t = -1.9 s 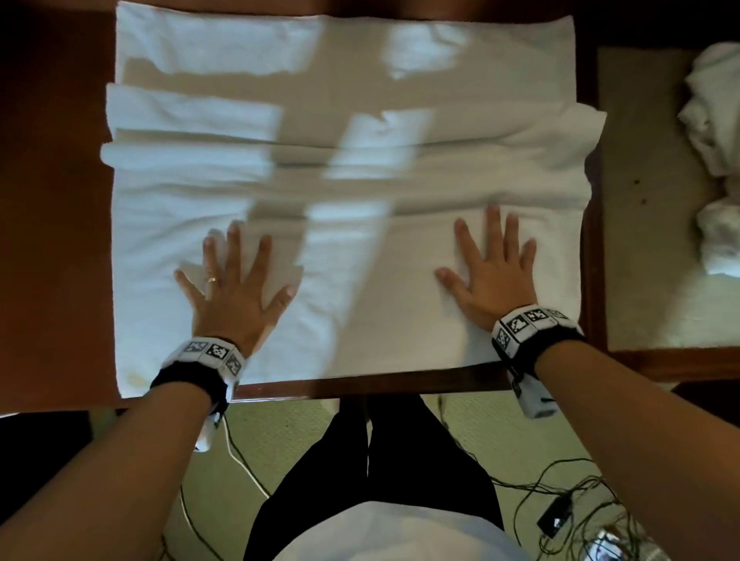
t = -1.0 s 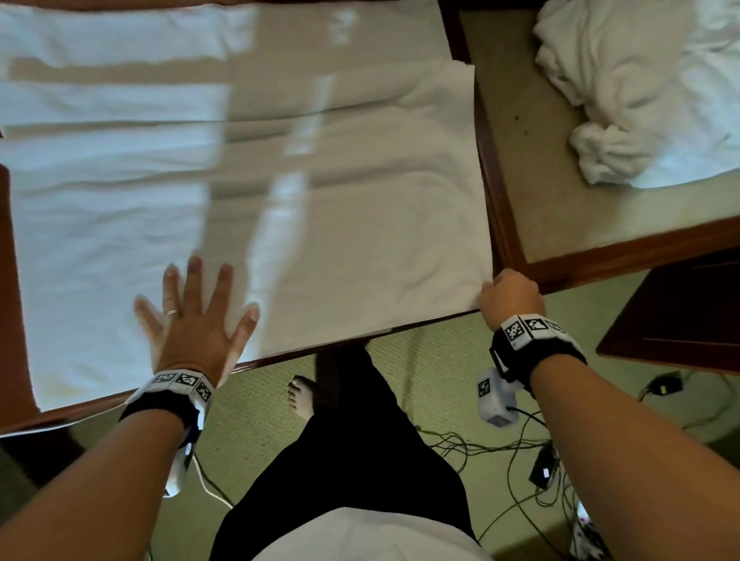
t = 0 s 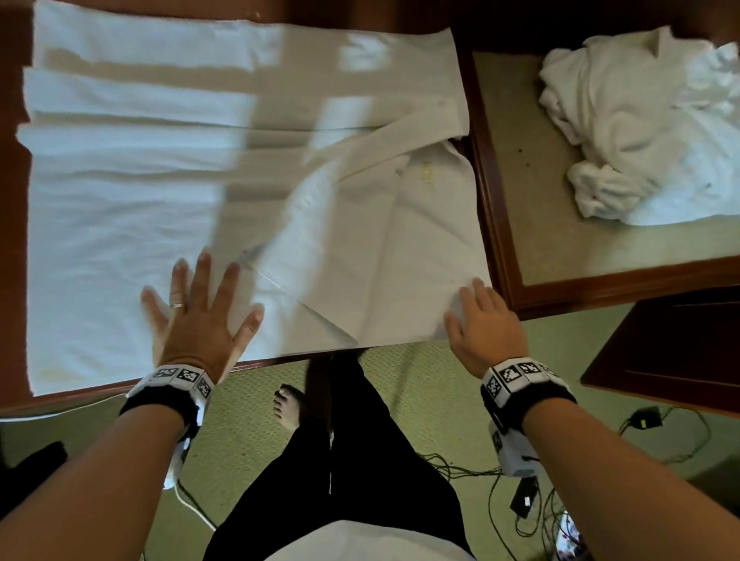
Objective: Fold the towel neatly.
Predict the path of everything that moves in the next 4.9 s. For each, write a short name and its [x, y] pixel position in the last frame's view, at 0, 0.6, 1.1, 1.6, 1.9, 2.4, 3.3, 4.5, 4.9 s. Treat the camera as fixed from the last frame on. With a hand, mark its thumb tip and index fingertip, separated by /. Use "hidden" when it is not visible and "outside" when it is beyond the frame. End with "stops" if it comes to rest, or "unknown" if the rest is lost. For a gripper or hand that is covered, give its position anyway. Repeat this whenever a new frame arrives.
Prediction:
white hotel towel with gold lettering: [254, 197] [260, 198] [243, 197] [269, 210] [266, 204] [273, 185] [276, 159] [291, 226] [285, 184]
left hand: [258, 311]/[233, 269] [244, 322]/[216, 281] [243, 323]/[215, 282] [229, 345]/[203, 298] [258, 307]/[226, 275] [271, 290]/[230, 253] [241, 247]/[199, 203] [66, 326]/[62, 347] [35, 215]/[58, 233]
right hand: [450, 313]/[466, 296] [255, 274]/[234, 238] [448, 274]/[445, 295] [460, 332]/[470, 335] [464, 215]/[465, 232] [466, 133]/[467, 132] [391, 226]/[401, 182] [491, 279]/[480, 279] [476, 169]/[463, 174]

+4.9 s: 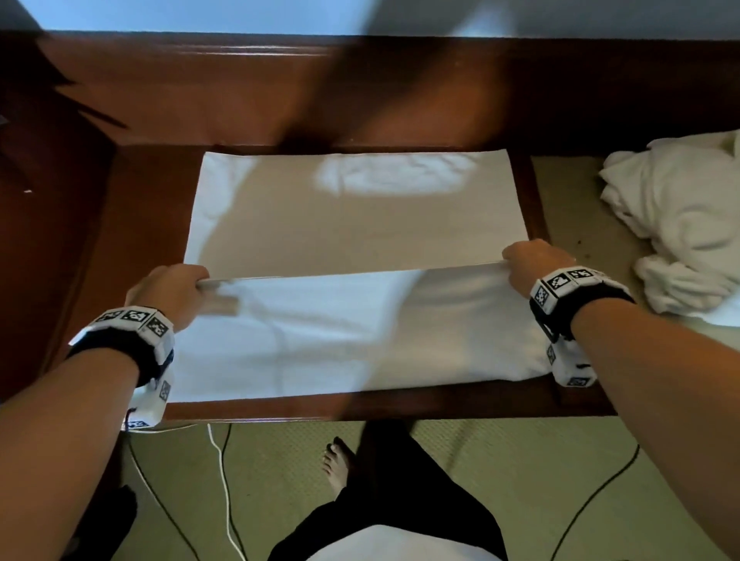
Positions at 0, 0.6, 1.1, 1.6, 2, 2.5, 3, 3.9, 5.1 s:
white hotel towel with gold lettering: [356, 272] [358, 256] [355, 273] [351, 271] [367, 270] [360, 274] [358, 286] [363, 285] [357, 300]
left hand: [189, 287]/[199, 300] [285, 318]/[274, 284] [320, 360]/[306, 323] [330, 346]/[309, 308] [297, 332]/[290, 297] [302, 330]/[291, 295] [289, 264]/[279, 266] [270, 190]/[266, 192] [279, 340]/[282, 312]
right hand: [526, 265]/[514, 266] [443, 296]/[446, 269] [345, 352]/[349, 311] [467, 296]/[487, 268] [393, 330]/[399, 293] [421, 319]/[433, 287] [447, 275]/[456, 288] [449, 181]/[456, 180] [492, 349]/[481, 311]

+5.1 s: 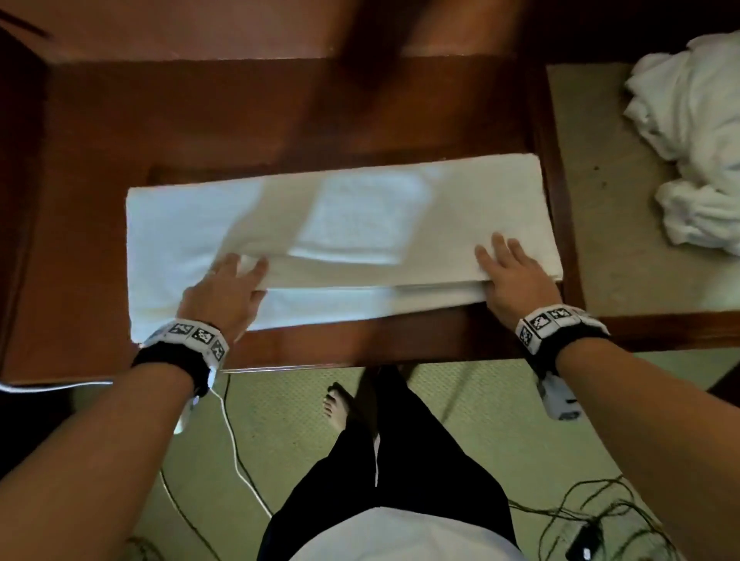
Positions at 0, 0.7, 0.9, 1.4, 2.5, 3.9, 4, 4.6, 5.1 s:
white hotel towel with gold lettering: [345, 243] [338, 234] [340, 232] [333, 240] [291, 248] [420, 216] [419, 220] [437, 209] [440, 208]
left hand: [260, 289]/[262, 258] [236, 315]/[236, 277] [153, 320]/[171, 296] [265, 286]/[258, 248] [267, 261]/[248, 230] [295, 263]/[303, 238] [314, 272]/[328, 246] [331, 281]/[355, 255] [376, 278]/[358, 255]
right hand: [493, 291]/[482, 251] [469, 291]/[440, 254] [407, 291]/[385, 279] [357, 289]/[356, 251] [511, 246]/[513, 233] [403, 330]/[396, 294] [416, 325]/[398, 284] [456, 328]/[452, 296] [443, 304]/[455, 310]

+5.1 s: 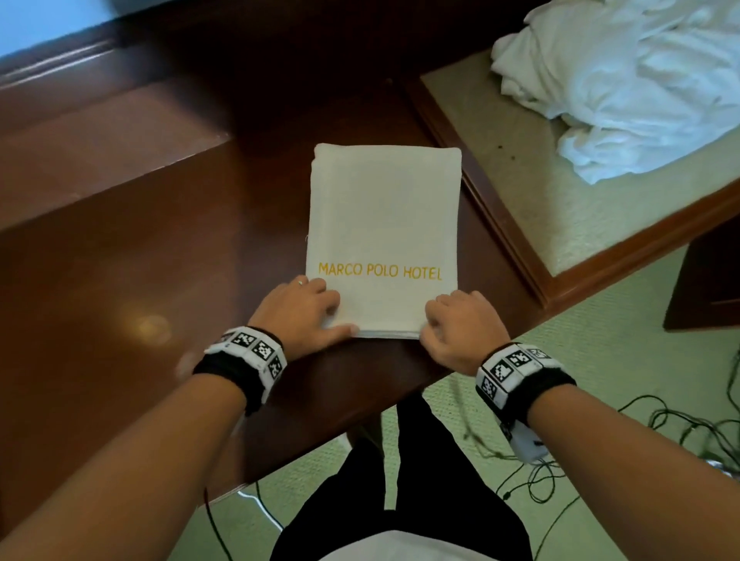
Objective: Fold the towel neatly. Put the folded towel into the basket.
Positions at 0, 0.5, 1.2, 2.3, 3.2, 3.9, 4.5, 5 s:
white hotel towel with gold lettering: [384, 241] [384, 241] [384, 242] [592, 139] outside outside outside outside
left hand: [355, 329]/[329, 312] [323, 262]/[311, 228] [342, 227]/[310, 196] [603, 130]/[562, 113] outside outside outside outside
right hand: [425, 326]/[438, 325] [425, 280]/[432, 252] [423, 220]/[439, 194] [706, 143]/[729, 143] outside outside outside outside

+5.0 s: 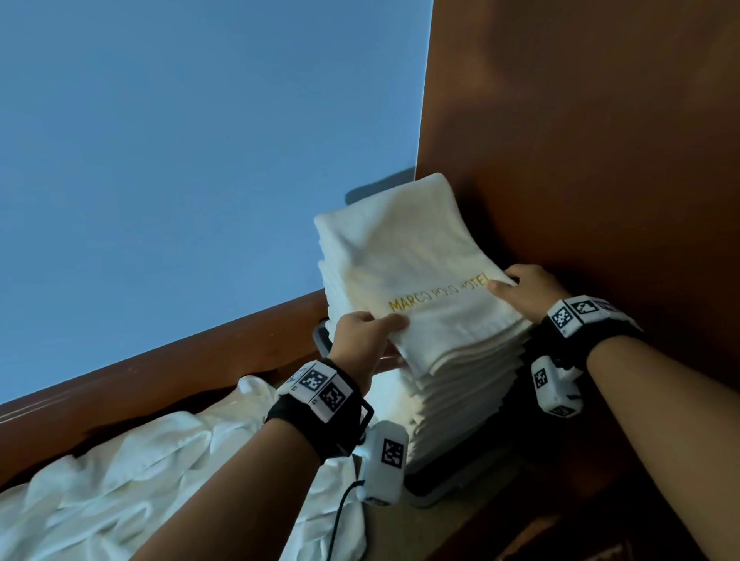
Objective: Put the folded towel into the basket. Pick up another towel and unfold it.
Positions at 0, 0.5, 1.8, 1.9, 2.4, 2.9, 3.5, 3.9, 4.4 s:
white hotel towel with gold lettering: [416, 272] [412, 267] [306, 268] stops
second white hotel towel with gold lettering: hidden hidden [144, 548] [144, 548] [144, 548] [126, 546] outside hidden hidden
left hand: [405, 321]/[395, 327] [394, 270]/[381, 228] [118, 445]/[118, 436] [102, 469]/[104, 457] [92, 497]/[95, 485] [56, 503]/[73, 497] outside unknown
right hand: [488, 283]/[497, 289] [401, 306]/[417, 269] [235, 443]/[251, 461] [218, 481]/[232, 496] [201, 455]/[206, 463] [193, 426]/[189, 425] outside outside unknown

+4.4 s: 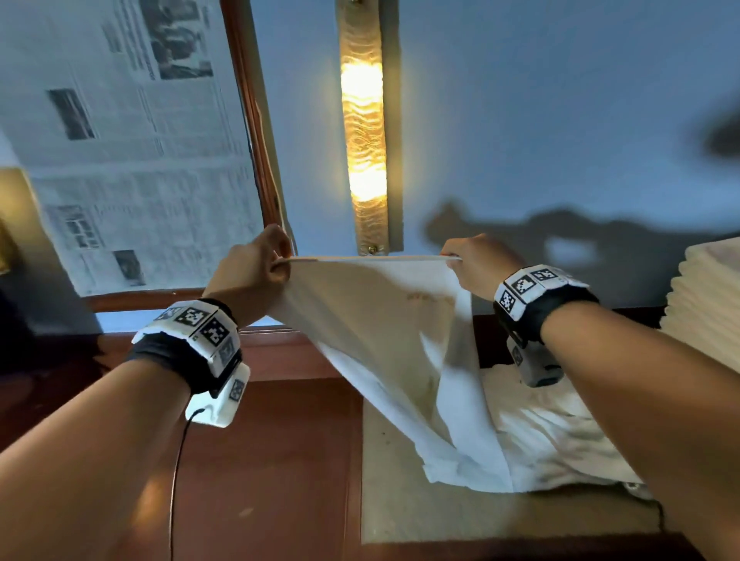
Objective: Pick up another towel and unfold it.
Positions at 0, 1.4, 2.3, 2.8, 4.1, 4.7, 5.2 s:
second white hotel towel with gold lettering: [405, 353] [385, 291] [283, 391] [339, 376] [406, 381] [312, 486] outside
left hand: [281, 266]/[288, 258] [317, 261]/[323, 239] [231, 203]/[219, 240] [367, 231]/[355, 272] [375, 236]/[390, 264] [301, 258]/[321, 294] [36, 389]/[37, 440]
right hand: [455, 261]/[446, 263] [402, 202]/[397, 209] [428, 336]/[429, 354] [386, 230]/[406, 250] [474, 344]/[484, 365] [339, 328]/[364, 348] [233, 431]/[213, 434]

